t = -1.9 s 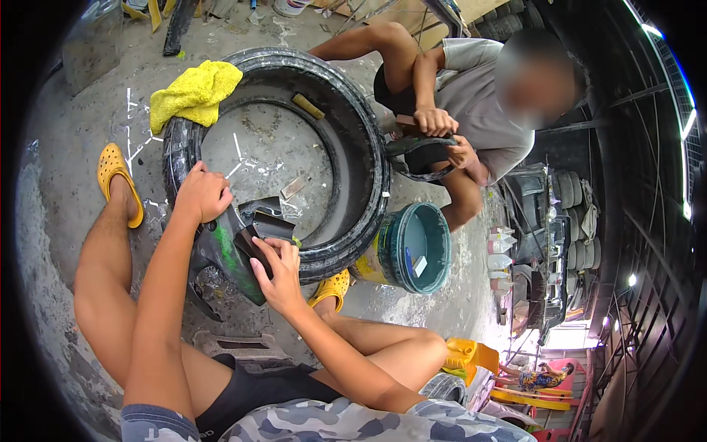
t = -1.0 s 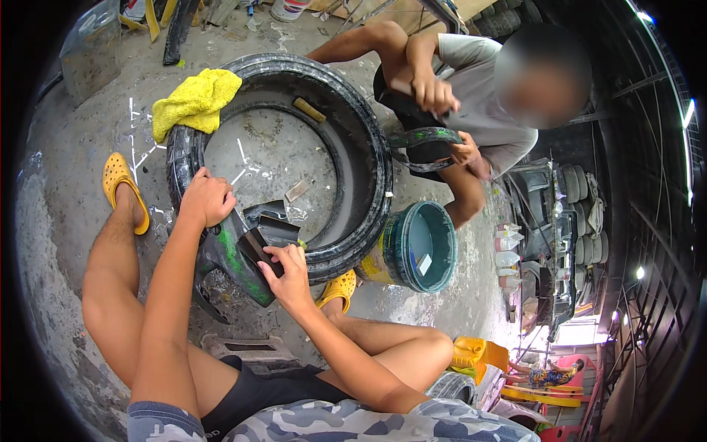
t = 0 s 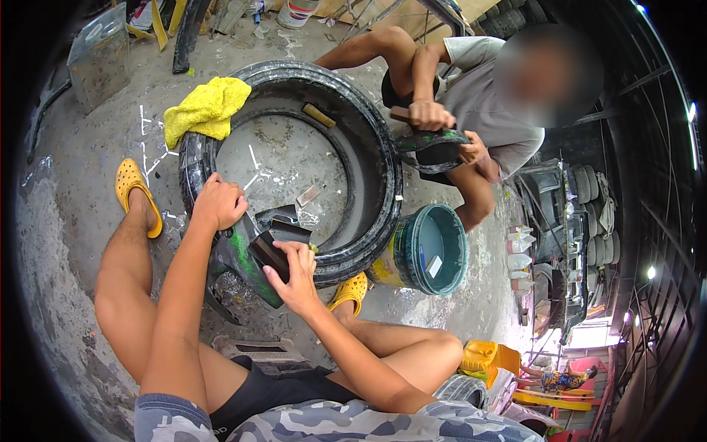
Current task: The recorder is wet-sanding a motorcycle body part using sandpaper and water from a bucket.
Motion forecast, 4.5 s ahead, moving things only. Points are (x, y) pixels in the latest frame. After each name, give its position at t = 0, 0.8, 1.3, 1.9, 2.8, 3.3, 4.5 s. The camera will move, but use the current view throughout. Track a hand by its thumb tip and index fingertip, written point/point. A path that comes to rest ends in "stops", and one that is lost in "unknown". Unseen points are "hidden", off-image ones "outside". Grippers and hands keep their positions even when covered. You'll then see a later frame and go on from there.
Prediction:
black and green motorcycle fairing: (242, 254) (246, 261) (242, 262) (242, 261) (259, 251) (268, 247) (253, 252)
sanding block wrapped in black sandpaper: (270, 255) (441, 236) (418, 258) (437, 251) (341, 256) hidden (288, 252)
left hand: (242, 201)/(233, 203) (237, 201)/(230, 202) (232, 197)/(224, 199) (231, 196)/(227, 192) (244, 192)/(237, 190) (257, 188)/(251, 188) (241, 194)/(236, 193)
right hand: (270, 268)/(278, 242) (456, 222)/(444, 221) (409, 235)/(408, 232) (433, 235)/(434, 226) (345, 257)/(339, 233) (442, 240)/(439, 234) (266, 254)/(267, 224)

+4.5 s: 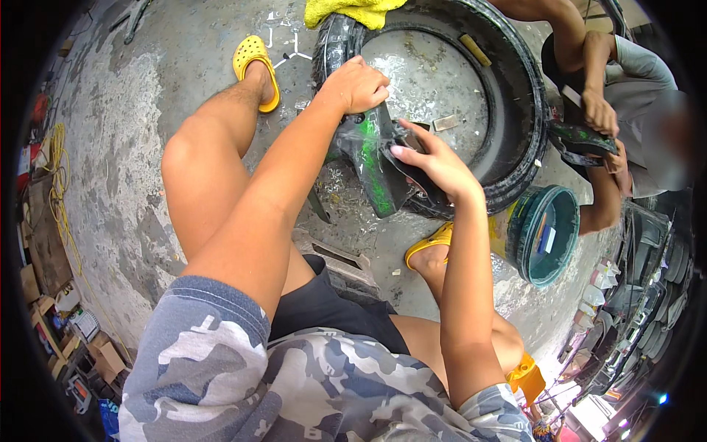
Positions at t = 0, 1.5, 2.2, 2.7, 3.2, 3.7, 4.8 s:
black and green motorcycle fairing: (373, 155) (378, 154) (377, 155) (379, 153) (379, 153) (388, 153) (385, 153)
sanding block wrapped in black sandpaper: (416, 166) (410, 171) (412, 169) (414, 168) (405, 149) (413, 167) (406, 124)
right hand: (393, 157)/(401, 129) (408, 177)/(415, 155) (408, 178)/(422, 157) (403, 177)/(416, 158) (404, 167)/(403, 140) (410, 178)/(407, 155) (400, 129)/(404, 109)

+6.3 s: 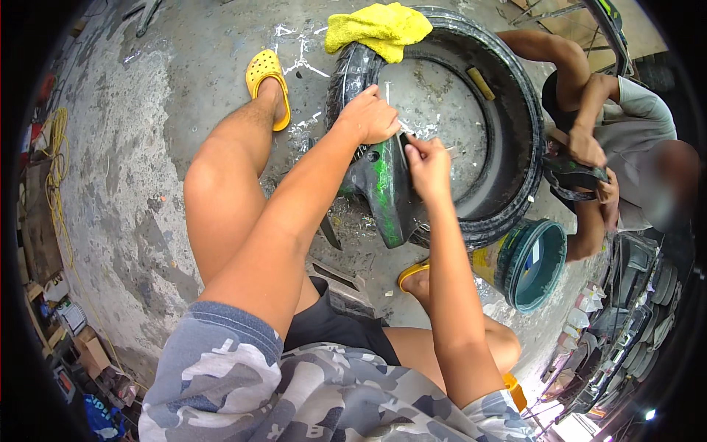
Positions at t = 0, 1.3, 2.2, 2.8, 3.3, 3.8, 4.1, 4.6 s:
black and green motorcycle fairing: (384, 182) (381, 185) (376, 185) (381, 186) (374, 185) (370, 186) (376, 185) (382, 184)
sanding block wrapped in black sandpaper: (408, 151) (405, 174) (399, 165) (404, 159) (397, 165) (399, 205) (405, 177) (410, 199)
right hand: (412, 150)/(415, 133) (401, 173)/(405, 161) (397, 168)/(402, 157) (402, 155)/(405, 147) (393, 164)/(396, 156) (393, 203)/(397, 188) (397, 191)/(399, 171) (404, 204)/(405, 186)

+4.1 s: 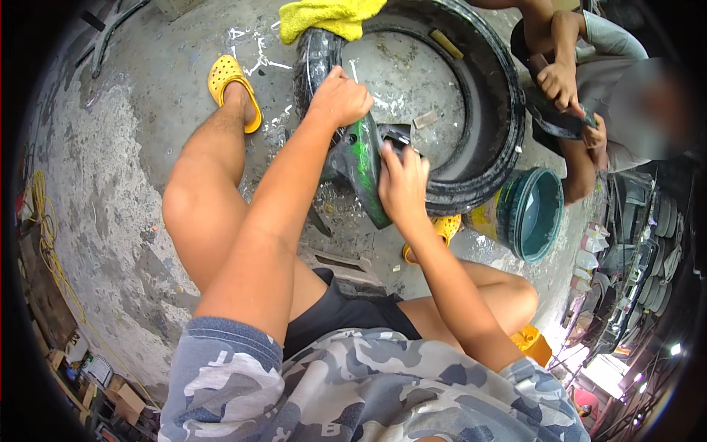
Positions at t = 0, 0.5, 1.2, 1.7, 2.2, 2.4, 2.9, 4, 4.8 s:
sanding block wrapped in black sandpaper: (392, 150) (402, 172) (385, 147) (401, 190) (413, 172) (394, 155) (408, 192) (403, 146) (394, 158)
right hand: (387, 166)/(385, 145) (397, 177)/(393, 159) (385, 153)/(383, 135) (399, 190)/(398, 176) (412, 170)/(408, 156) (399, 159)/(391, 144) (405, 186)/(400, 172) (398, 147)/(399, 133) (389, 159)/(390, 145)

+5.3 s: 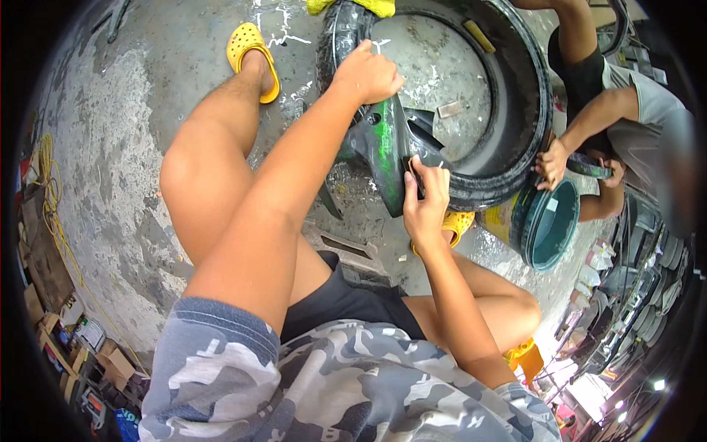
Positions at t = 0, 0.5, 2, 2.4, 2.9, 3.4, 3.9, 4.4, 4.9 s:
sanding block wrapped in black sandpaper: (416, 177) (413, 118) (412, 152) (408, 188) (420, 198) (411, 136) (416, 167) (414, 177) (412, 124)
right hand: (409, 171)/(413, 156) (408, 117)/(410, 105) (409, 156)/(411, 139) (405, 185)/(408, 171) (416, 194)/(419, 177) (411, 145)/(412, 125) (416, 167)/(416, 150) (411, 178)/(413, 158) (411, 128)/(410, 105)

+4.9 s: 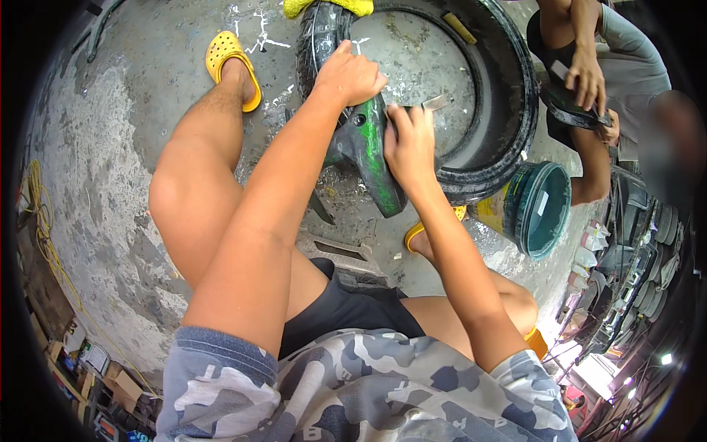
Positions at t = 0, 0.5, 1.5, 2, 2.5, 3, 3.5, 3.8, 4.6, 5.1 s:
black and green motorcycle fairing: (374, 148) (375, 144) (372, 146) (380, 147) (380, 151) (380, 160) (437, 152) (439, 153) (465, 156) (420, 152)
sanding block wrapped in black sandpaper: (393, 124) (422, 121) (407, 150) (420, 106) (443, 202) (470, 196) (468, 203) (455, 202) (464, 210) (464, 193)
left hand: (380, 73)/(360, 80) (379, 75)/(360, 80) (374, 72)/(353, 76) (379, 74)/(357, 78) (390, 79)/(373, 75) (420, 91)/(395, 80) (490, 133)/(485, 111) (485, 143)/(485, 117) (506, 167)/(501, 126) (462, 145)/(443, 119)
right hand: (392, 128)/(390, 104) (417, 120)/(420, 107) (407, 153)/(405, 134) (416, 105)/(417, 91) (447, 183)/(454, 174) (486, 179)/(489, 171) (486, 191)/(488, 184) (471, 191)/(474, 188) (485, 200)/(487, 200) (464, 189)/(473, 183)

